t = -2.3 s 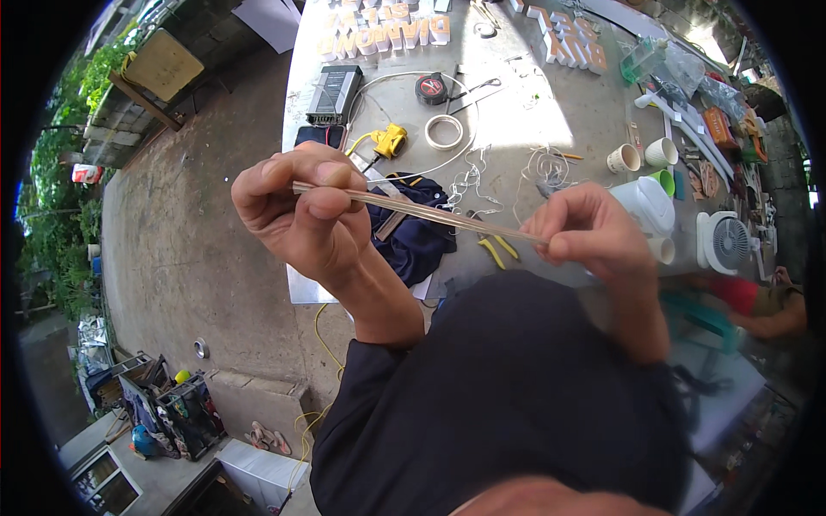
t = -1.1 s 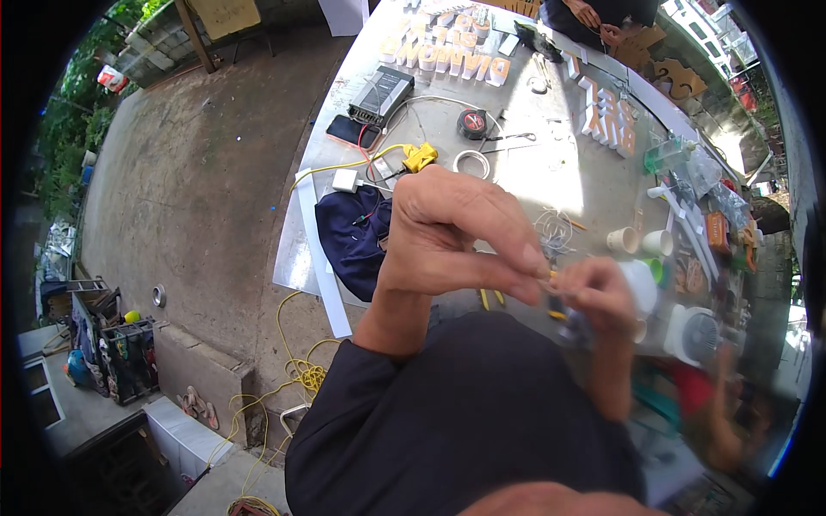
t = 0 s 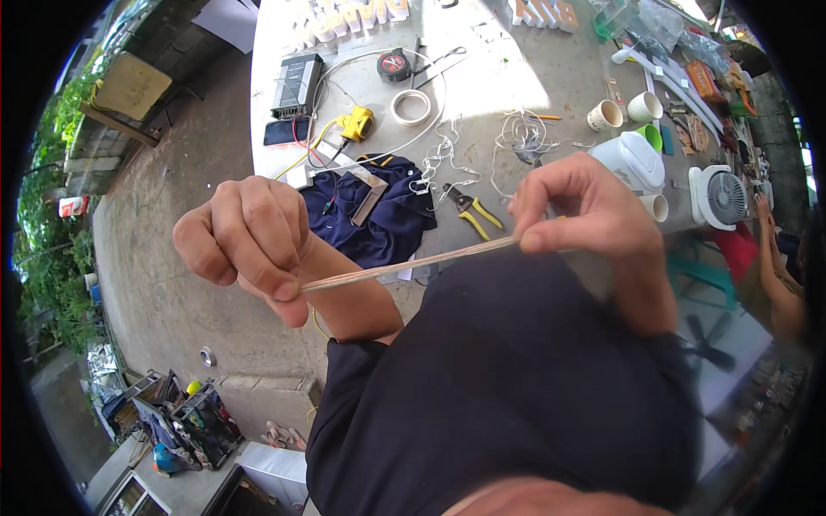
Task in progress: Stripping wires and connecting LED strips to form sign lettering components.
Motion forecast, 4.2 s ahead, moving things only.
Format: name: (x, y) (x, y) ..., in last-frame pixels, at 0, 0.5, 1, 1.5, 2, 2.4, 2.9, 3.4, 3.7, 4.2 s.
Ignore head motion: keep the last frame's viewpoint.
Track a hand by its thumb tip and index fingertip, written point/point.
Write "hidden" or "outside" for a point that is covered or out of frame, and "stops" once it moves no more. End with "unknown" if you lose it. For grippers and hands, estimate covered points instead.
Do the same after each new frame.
clear speaker wire: (407, 264) (470, 213) (520, 225) (562, 225) (602, 217) (568, 196) (502, 197) (416, 184) (426, 180) (485, 208)
green-handled scissors: hidden hidden hidden hidden hidden hidden hidden hidden (544, 37) (529, 28)
left hand: (293, 320)/(233, 268) (471, 222)/(466, 184) (512, 230)/(508, 226) (557, 230)/(554, 232) (593, 223)/(593, 227) (562, 213)/(563, 217) (492, 216)/(499, 212) (402, 213)/(416, 206) (415, 209)/(427, 205) (482, 222)/(485, 225)
right hand: (528, 243)/(528, 234) (505, 209)/(511, 202) (533, 217)/(540, 210) (576, 216)/(577, 205) (617, 214)/(608, 197) (588, 170)/(584, 159) (498, 227)/(505, 217) (544, 191)/(556, 177) (543, 178)/(556, 167) (508, 51)/(510, 49)

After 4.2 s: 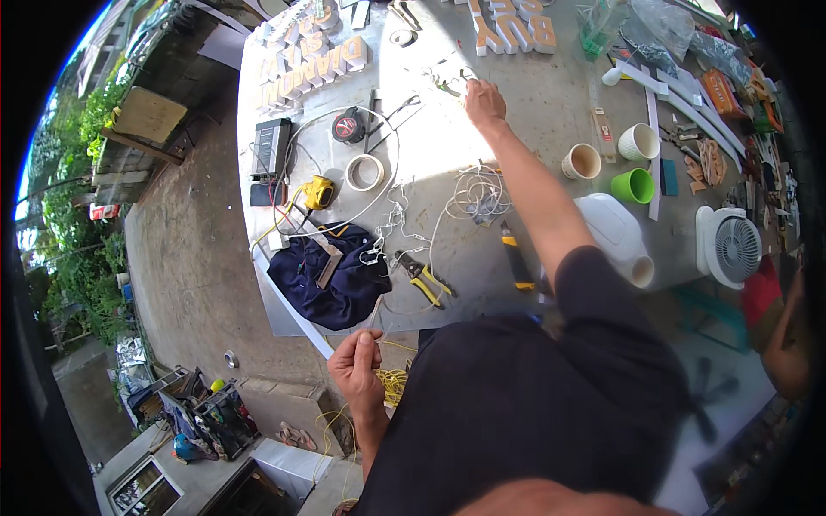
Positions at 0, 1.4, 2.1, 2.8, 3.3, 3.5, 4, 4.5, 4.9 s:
clear speaker wire: (376, 317) (349, 326) (332, 336) (323, 319) (338, 303) (344, 298) (343, 292) (340, 303) (339, 305)
green-handled scissors: (449, 86) (396, 337) (408, 318) (278, 388) (334, 364) (343, 359) (388, 346) (380, 361) (386, 371)
left hand: (366, 334)/(378, 331) (336, 339)/(354, 336) (315, 348)/(336, 347) (310, 337)/(323, 334) (328, 323)/(336, 317) (332, 317)/(341, 310) (329, 312)/(339, 304) (324, 325)/(335, 318) (325, 325)/(335, 319)
right hand: (469, 92)/(473, 88) (487, 306)/(475, 302) (495, 294)/(503, 272) (445, 380)/(446, 325) (463, 393)/(448, 340) (456, 398)/(445, 328) (440, 406)/(436, 337) (440, 427)/(439, 338) (449, 435)/(445, 348)

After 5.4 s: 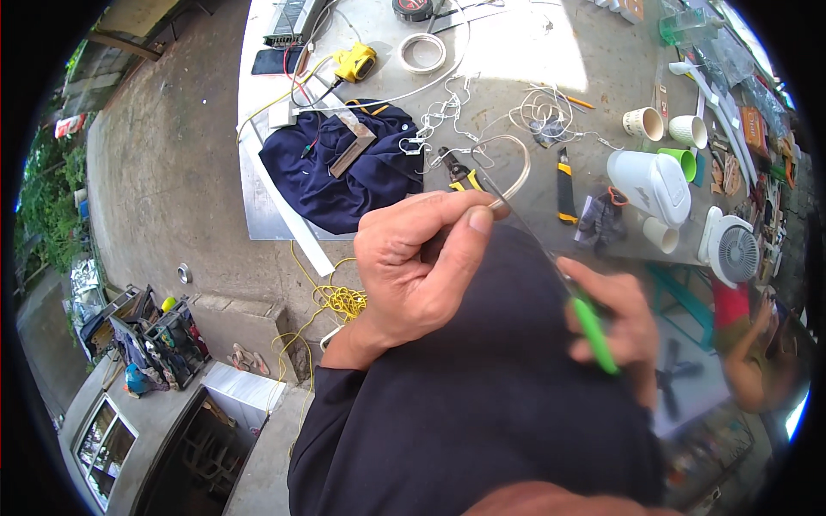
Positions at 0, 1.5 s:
green-handled scissors: (565, 281) (556, 265)

